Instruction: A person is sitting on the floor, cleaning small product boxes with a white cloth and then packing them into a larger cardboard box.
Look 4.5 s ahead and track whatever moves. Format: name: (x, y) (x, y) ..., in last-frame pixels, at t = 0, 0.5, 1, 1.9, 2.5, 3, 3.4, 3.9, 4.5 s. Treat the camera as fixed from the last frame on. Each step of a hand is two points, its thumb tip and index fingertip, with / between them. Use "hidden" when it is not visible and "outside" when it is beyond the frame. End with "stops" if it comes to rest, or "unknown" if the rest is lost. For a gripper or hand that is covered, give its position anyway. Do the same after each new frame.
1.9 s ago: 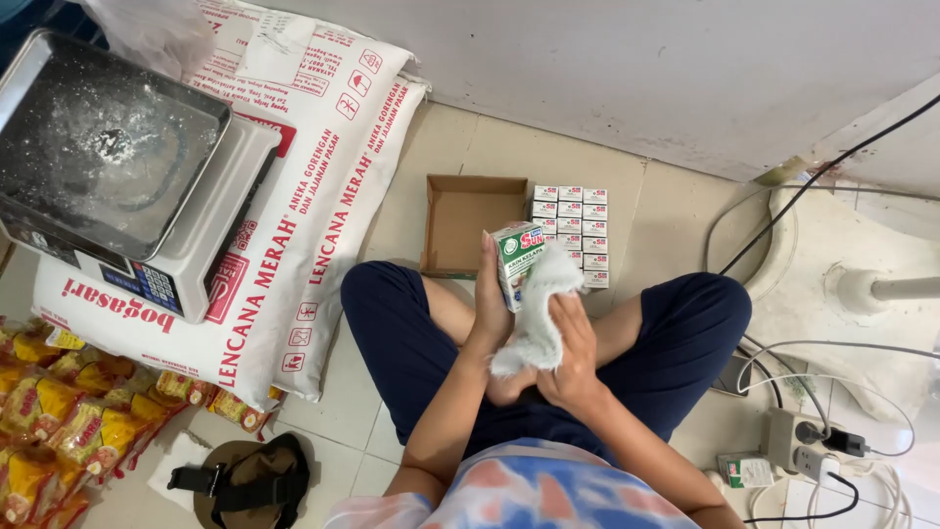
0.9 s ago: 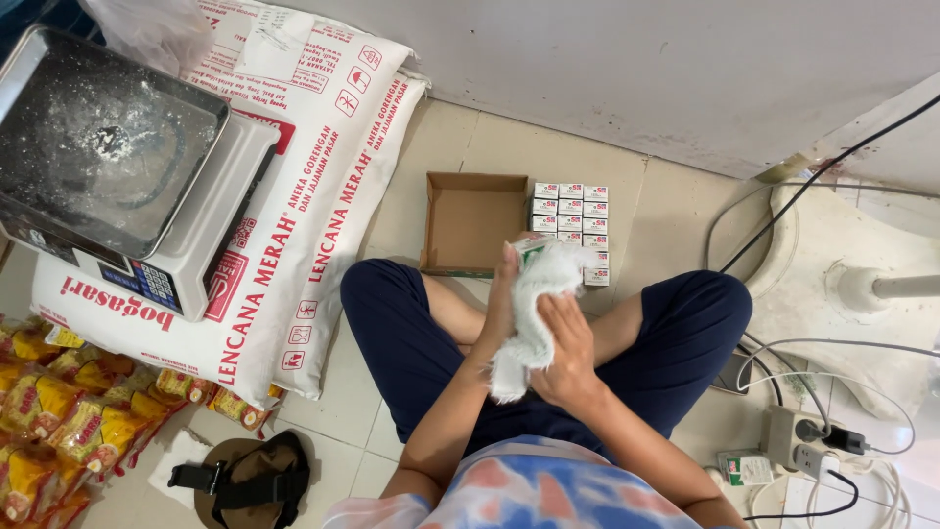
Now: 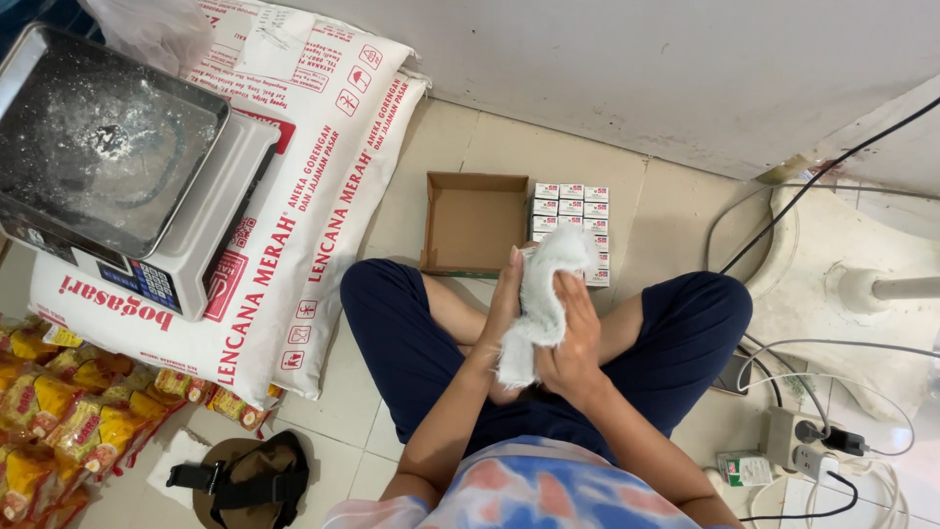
white cloth: (545, 298) (545, 302) (554, 313) (544, 310) (526, 323) (526, 323) (525, 322) (528, 321) (542, 291)
left hand: (527, 240)/(534, 231) (519, 240)/(534, 232) (503, 263)/(548, 243) (516, 250)/(546, 232) (516, 245)/(544, 236) (528, 236)/(544, 233) (530, 234)/(537, 224) (526, 239)/(545, 230) (537, 237)/(544, 232)
right hand: (537, 325)/(543, 289) (540, 329)/(549, 285) (544, 357)/(554, 315) (537, 353)/(559, 299) (520, 363)/(531, 317) (513, 368)/(522, 321) (512, 366)/(522, 322) (518, 357)/(523, 320) (545, 313)/(545, 277)

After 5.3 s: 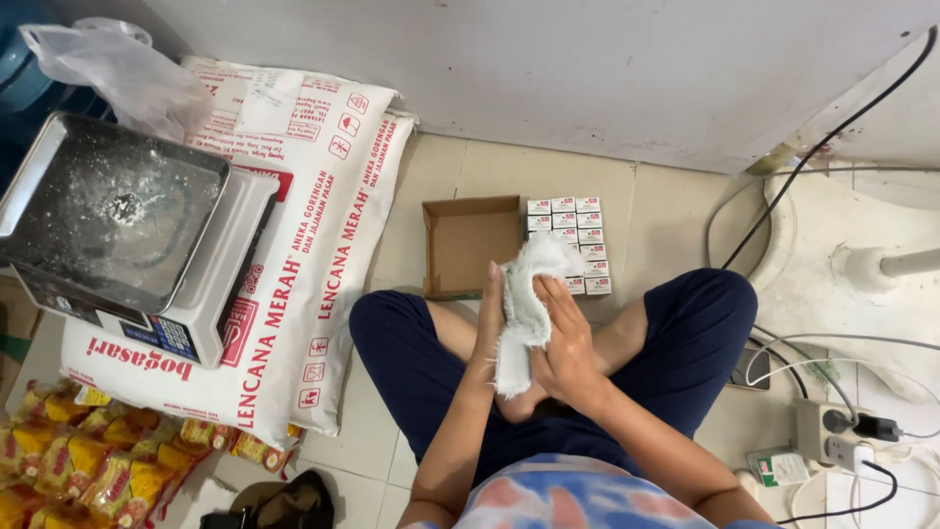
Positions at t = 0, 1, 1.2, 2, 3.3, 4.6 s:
white cloth: (530, 307) (528, 326) (539, 307) (538, 313) (536, 309) (524, 330)
right hand: (530, 332)/(526, 297) (523, 362)/(524, 323) (544, 328)/(542, 295) (542, 338)/(539, 302) (540, 330)/(533, 300) (524, 364)/(524, 329)

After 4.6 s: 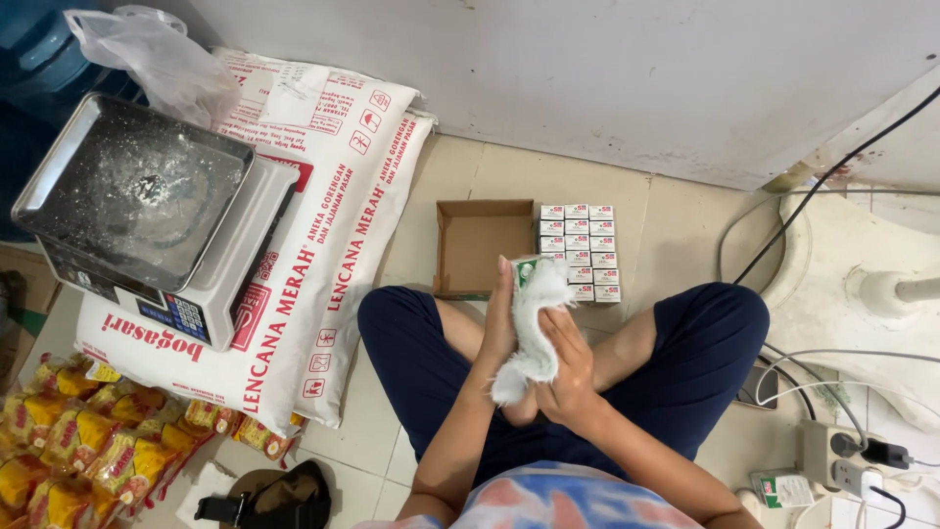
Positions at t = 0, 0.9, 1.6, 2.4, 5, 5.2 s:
small green and white carton: (526, 284) hidden (527, 284) (527, 288) (546, 365) (545, 355)
white cloth: (533, 329) (540, 318) (529, 331) (534, 329) (579, 309) (579, 309)
left hand: (519, 247)/(523, 240) (531, 262)/(536, 258) (521, 261)/(532, 256) (512, 252)/(527, 247) (558, 368)/(554, 353) (559, 358)/(554, 345)

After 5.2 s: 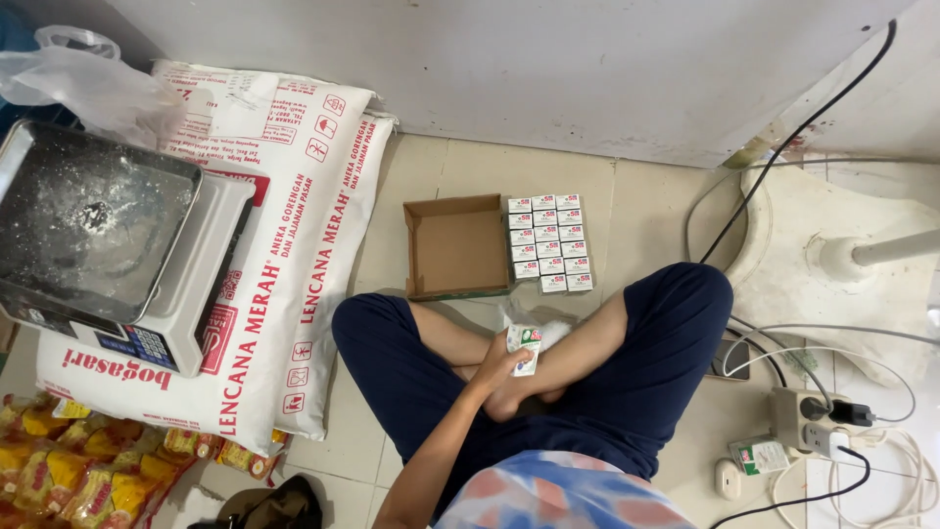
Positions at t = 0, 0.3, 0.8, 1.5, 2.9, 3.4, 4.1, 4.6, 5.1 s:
small green and white carton: (523, 351) (507, 313) (485, 325) hidden (471, 292) (479, 293) (490, 293) (489, 301) (489, 307)
white cloth: (538, 323) (538, 323) (563, 329) (489, 339) (496, 343) (433, 327) (438, 321) (450, 310) (497, 319)
left hand: (536, 354)/(532, 340) (517, 310)/(504, 296) (493, 299)/(488, 283) (486, 275)/(523, 258) (447, 262)/(494, 270) (447, 263)/(492, 266) (459, 268)/(502, 268) (478, 278)/(525, 279) (482, 331)/(503, 314)
right hand: (833, 510)/(859, 467) (674, 404)/(679, 362) (589, 304)/(572, 308) (514, 362)/(501, 325) (546, 309)/(521, 302) (497, 334)/(489, 306) (483, 355)/(476, 322) (498, 336)/(478, 329) (866, 313)/(855, 308)

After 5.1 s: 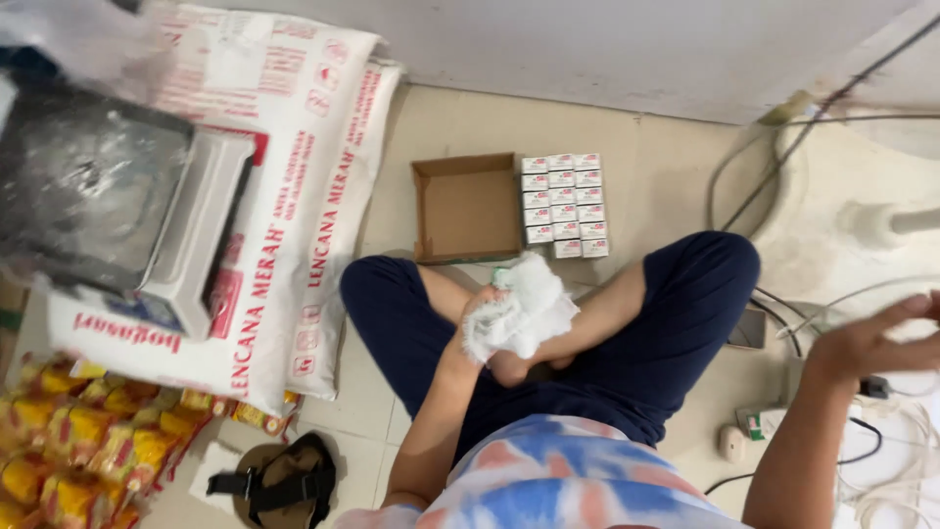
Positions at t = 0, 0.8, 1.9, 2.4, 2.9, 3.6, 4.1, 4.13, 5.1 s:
small green and white carton: (504, 285) (467, 287) (449, 285) (446, 281) (463, 280) (487, 291) (505, 299) (502, 299) hidden
white cloth: (521, 309) (489, 306) (474, 305) (472, 299) (489, 299) (525, 347) (516, 319) (514, 315) (553, 359)
white pedestal fan stand: (869, 225) (849, 227) (865, 232) (877, 215) (876, 229) stops
left hand: (497, 310)/(518, 291) (474, 298)/(486, 294) (455, 296)/(467, 284) (454, 292)/(460, 283) (474, 280)/(482, 282) (512, 291)/(551, 294) (489, 273)/(543, 271) (485, 272)/(539, 269) (520, 291)/(565, 301)
right hand: (922, 304)/(907, 297) (722, 278)/(724, 239) (722, 277)/(748, 232) (736, 258)/(766, 207) unknown

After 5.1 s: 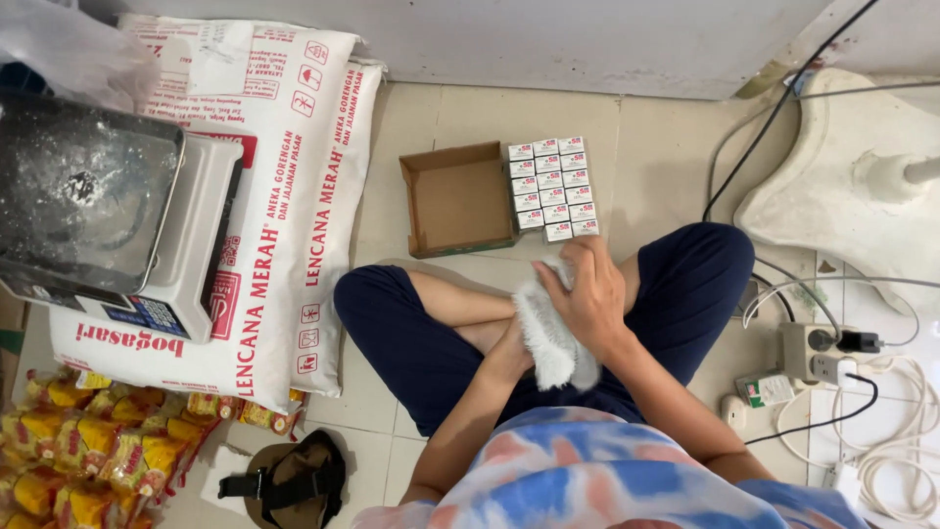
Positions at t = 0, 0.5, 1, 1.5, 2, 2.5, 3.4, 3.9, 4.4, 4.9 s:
white cloth: (552, 331) (516, 287) (517, 298) (526, 300) (526, 320) (522, 316) (526, 307) (538, 302) stops
left hand: (516, 268)/(562, 275) (495, 248)/(536, 231) (495, 249)/(510, 232) (490, 246)/(532, 246) (489, 260)/(532, 263) (498, 258)/(530, 257) (519, 259)/(528, 247) (526, 256)/(530, 250) (520, 240)/(532, 236) (512, 250)/(537, 245)
right hand: (537, 265)/(560, 254) (507, 300)/(499, 252) (537, 281)/(504, 241) (526, 281)/(523, 274) (522, 303)/(511, 299) (531, 296)/(521, 303) (540, 291)/(526, 293) (551, 275)/(539, 276) (549, 285)/(541, 289) (543, 301)/(532, 304)

